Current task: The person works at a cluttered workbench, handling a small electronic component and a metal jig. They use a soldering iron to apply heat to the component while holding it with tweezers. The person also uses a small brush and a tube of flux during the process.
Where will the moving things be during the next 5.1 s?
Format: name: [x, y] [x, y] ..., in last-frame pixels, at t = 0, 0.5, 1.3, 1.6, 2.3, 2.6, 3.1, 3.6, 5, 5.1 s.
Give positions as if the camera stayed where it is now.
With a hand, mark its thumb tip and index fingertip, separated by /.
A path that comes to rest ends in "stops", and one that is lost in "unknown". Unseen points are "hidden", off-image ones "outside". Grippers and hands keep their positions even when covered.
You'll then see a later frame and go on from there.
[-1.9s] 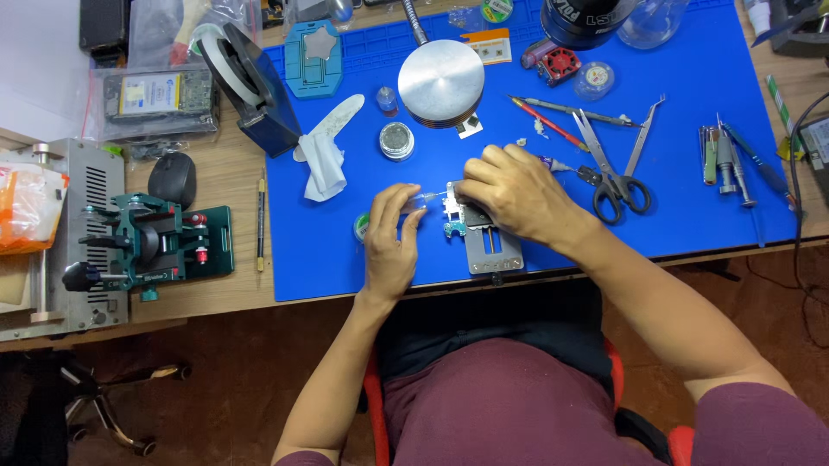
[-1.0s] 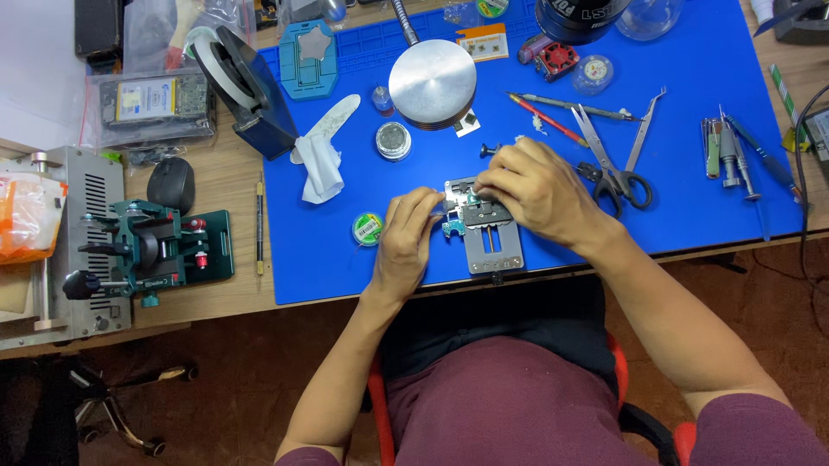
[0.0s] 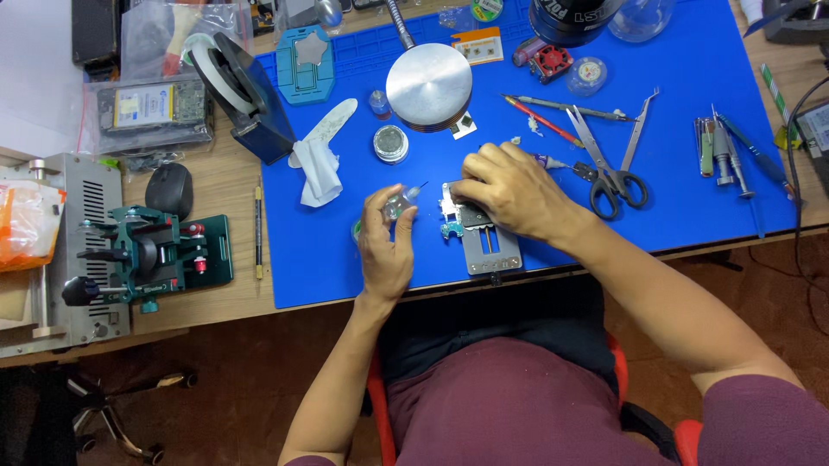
small clear needle-tip bottle: [399, 202] [431, 211] [408, 203] [392, 203] [402, 222] [404, 224] [417, 229] [418, 230] [406, 224] [405, 224]
grey metal board jig: [487, 233] [487, 233] [487, 233] [487, 233] [487, 233] [487, 233] [487, 233] [487, 233] [493, 200] [492, 190]
small green circuit board: [449, 211] [449, 211] [449, 211] [449, 211] [449, 211] [449, 211] [449, 211] [449, 211] [467, 208] [465, 200]
left hand: [408, 208]/[397, 185] [437, 215]/[441, 193] [414, 207]/[409, 184] [402, 208]/[390, 187] [424, 211]/[408, 212] [431, 215]/[412, 215] [459, 238]/[428, 225] [460, 239]/[431, 227] [435, 220]/[417, 218] [434, 222]/[418, 221]
right hand: [457, 190]/[467, 192] [494, 171]/[495, 169] [461, 193]/[470, 193] [456, 195]/[472, 193] [461, 189]/[468, 193] [453, 188]/[466, 192] [455, 194]/[472, 193] [457, 192]/[473, 195] [515, 244]/[500, 198] [522, 226]/[504, 186]

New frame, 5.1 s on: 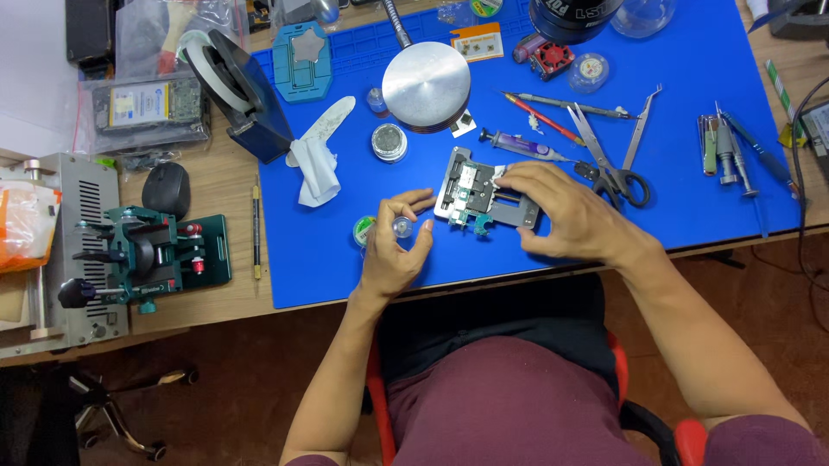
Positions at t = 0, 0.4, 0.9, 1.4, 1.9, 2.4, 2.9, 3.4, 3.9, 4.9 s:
small clear needle-tip bottle: [402, 227] [401, 220] [425, 211] [435, 207] [408, 202] [397, 201] stops
grey metal board jig: [488, 195] [469, 193] stops
white cotton wad: [499, 173] [502, 164] [507, 171] [504, 170] hidden hidden hidden hidden hidden [525, 172]
left hand: [431, 223]/[415, 223] [416, 220]/[399, 210] [433, 216]/[434, 191] [434, 208]/[443, 187] [416, 207]/[410, 180] [409, 207]/[398, 181] [407, 206]/[393, 181] [409, 208]/[392, 182] [411, 208]/[393, 182] [414, 208]/[387, 198]
right hand: [520, 228]/[502, 187] [507, 180]/[506, 175] [508, 174]/[506, 167] [509, 174]/[504, 166] [463, 191]/[469, 195] [457, 193]/[473, 192] [458, 188]/[469, 189] [452, 204]/[467, 201] [452, 205]/[470, 204] [541, 168]/[524, 174]

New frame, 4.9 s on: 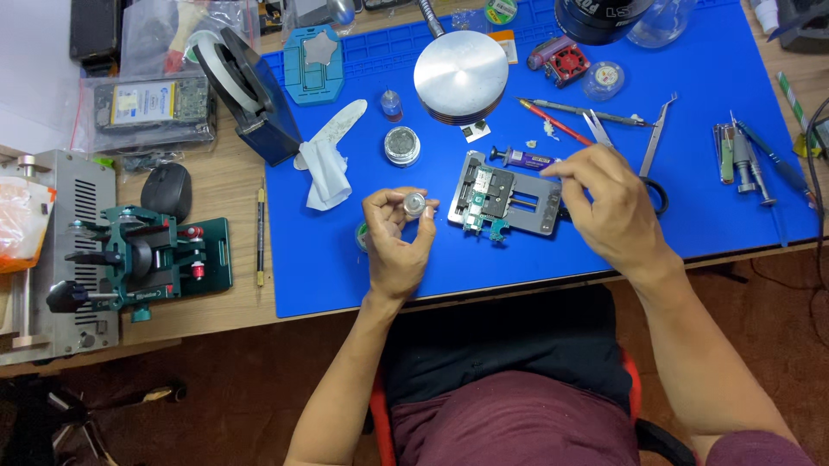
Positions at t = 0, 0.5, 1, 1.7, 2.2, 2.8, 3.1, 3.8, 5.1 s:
small clear needle-tip bottle: [413, 206] [406, 206] [406, 205] [397, 207] [396, 204] [398, 203] [399, 202] [397, 203] [384, 200]
grey metal board jig: [505, 198] [512, 205] [495, 198] [479, 219] [473, 218] [473, 218] [473, 218] [473, 218] [479, 210]
small green circuit board: [477, 207] [478, 212] [463, 206] [451, 228] stops
white cotton wad: [548, 173] [553, 162] [532, 148] [515, 166] [552, 188] [496, 210] [464, 222] [473, 194] hidden
left hand: [431, 210]/[403, 198] [425, 208]/[398, 199] [425, 210]/[397, 199] [413, 208]/[387, 199] [413, 207]/[387, 198] [415, 208]/[390, 195] [416, 206]/[390, 194] [414, 207]/[389, 193] [479, 267]/[441, 241]
right hand: [565, 169]/[547, 175] [519, 228]/[539, 170] [503, 220]/[515, 161] [493, 245]/[504, 187] [536, 215]/[542, 201] [525, 195]/[545, 206] [467, 220]/[467, 220] [478, 192]/[476, 192] [535, 207]/[533, 193]

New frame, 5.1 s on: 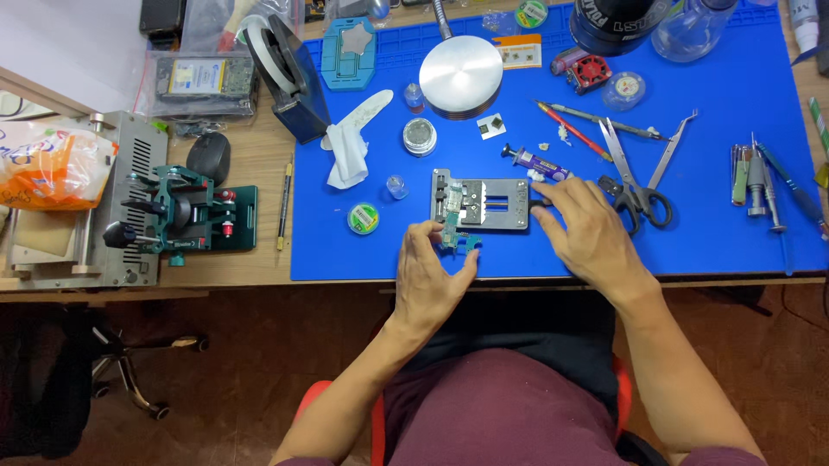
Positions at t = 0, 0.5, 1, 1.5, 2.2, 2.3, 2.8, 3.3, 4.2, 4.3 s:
small clear needle-tip bottle: [396, 188] [396, 188] [396, 188] [396, 188] [396, 188] [396, 188] [382, 179] [386, 174] [368, 175] [373, 173]
grey metal board jig: [481, 205] [482, 202] [500, 186] [529, 165] [531, 166] [531, 168] [515, 199] [481, 219] stops
small green circuit board: [452, 223] [452, 223] [461, 223] [439, 183] [443, 176] [443, 175] [431, 166] [436, 165] stops
black-handled scissors: [628, 188] [628, 188] [628, 188] [628, 188] [628, 188] [628, 188] [628, 188] [628, 188] [624, 173] [627, 171]
purple flux syringe: [541, 166] [541, 166] [541, 166] [563, 129] stops
left hand: [475, 257]/[441, 228] [481, 258]/[440, 233] [486, 262]/[445, 237] [457, 221]/[418, 194] [454, 207]/[425, 179] [452, 207]/[425, 177] [429, 200]/[417, 174] [423, 194]/[428, 174] [384, 181]/[342, 151] [381, 186]/[353, 179]
right hand: [534, 207]/[534, 194] [507, 239]/[516, 171] [513, 218]/[530, 153] [539, 199]/[569, 142] [540, 200]/[563, 149] [543, 203]/[564, 151] [533, 228]/[539, 170] [547, 191]/[546, 160] [601, 189]/[618, 151] [603, 181]/[623, 151]

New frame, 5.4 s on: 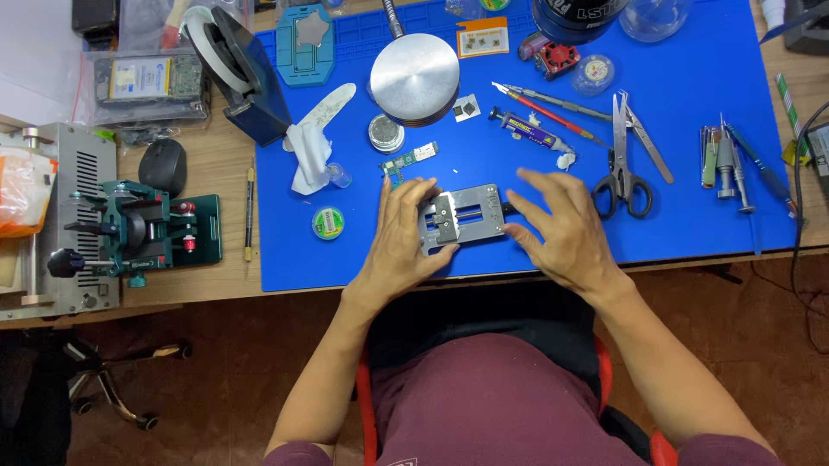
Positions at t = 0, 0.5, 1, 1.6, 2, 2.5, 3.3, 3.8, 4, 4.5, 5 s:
purple flux syringe: [530, 132] [530, 132] [530, 132] [652, 92] [644, 108] stops
small greyish cotton scrap: [534, 120] [534, 120] [534, 120] [534, 120] [522, 123] [470, 187] [434, 223] [434, 224] [437, 218] [437, 231] [552, 152]
left hand: [456, 249]/[434, 181] [459, 248]/[425, 181] [461, 248]/[429, 186] [449, 239]/[432, 192] [421, 223]/[406, 190] [402, 216]/[398, 193] [400, 215]/[398, 195] [397, 215]/[397, 195] [398, 215]/[399, 194] [397, 216]/[399, 196] [430, 229]/[419, 197]
right hand: [502, 223]/[513, 199] [502, 231]/[515, 212] [533, 170]/[539, 142] [656, 99]/[671, 84] [518, 130]/[522, 122] [473, 192]/[472, 185] [438, 221]/[446, 223] [438, 222]/[443, 223] [442, 219]/[447, 219] [443, 228]/[449, 228] [559, 152]/[564, 153]

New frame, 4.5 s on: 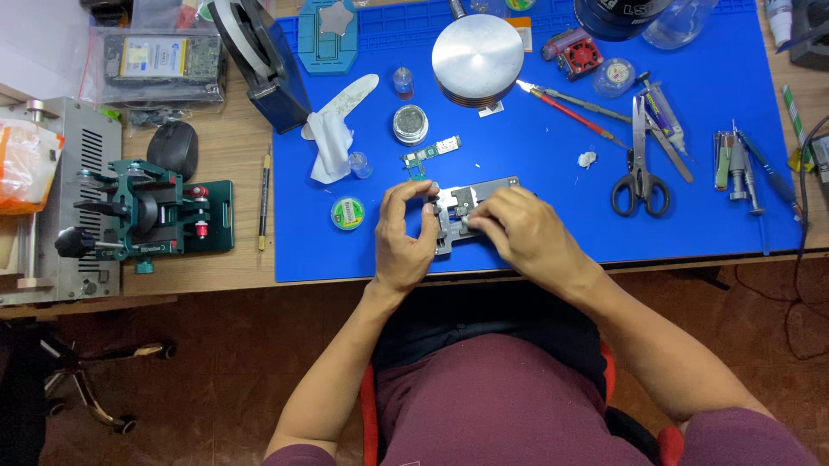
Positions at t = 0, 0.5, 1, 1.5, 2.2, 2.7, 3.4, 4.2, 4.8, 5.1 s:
grey metal board jig: [474, 212] [484, 210] [489, 210] [492, 205] [496, 203] [500, 203] [499, 201] stops
white cotton wad: [587, 159] [581, 156] [584, 169] [490, 180] [508, 184] [521, 187] [507, 186] [492, 185] [491, 183] [493, 203]
small greyish cotton scrap: [466, 221] [581, 148] [588, 164] hidden hidden hidden hidden hidden hidden hidden
left hand: [426, 206]/[430, 185] [459, 220]/[451, 187] [472, 238]/[467, 183] [487, 230]/[473, 168] [484, 231]/[464, 166] stops
right hand: [470, 220]/[477, 219] [584, 149]/[590, 150] [589, 166]/[585, 165] [492, 182]/[497, 179] [522, 210]/[528, 208] [524, 181]/[531, 186] [534, 199]/[538, 202] [497, 186]/[500, 184] [495, 184]/[501, 185] [497, 195]/[506, 197]

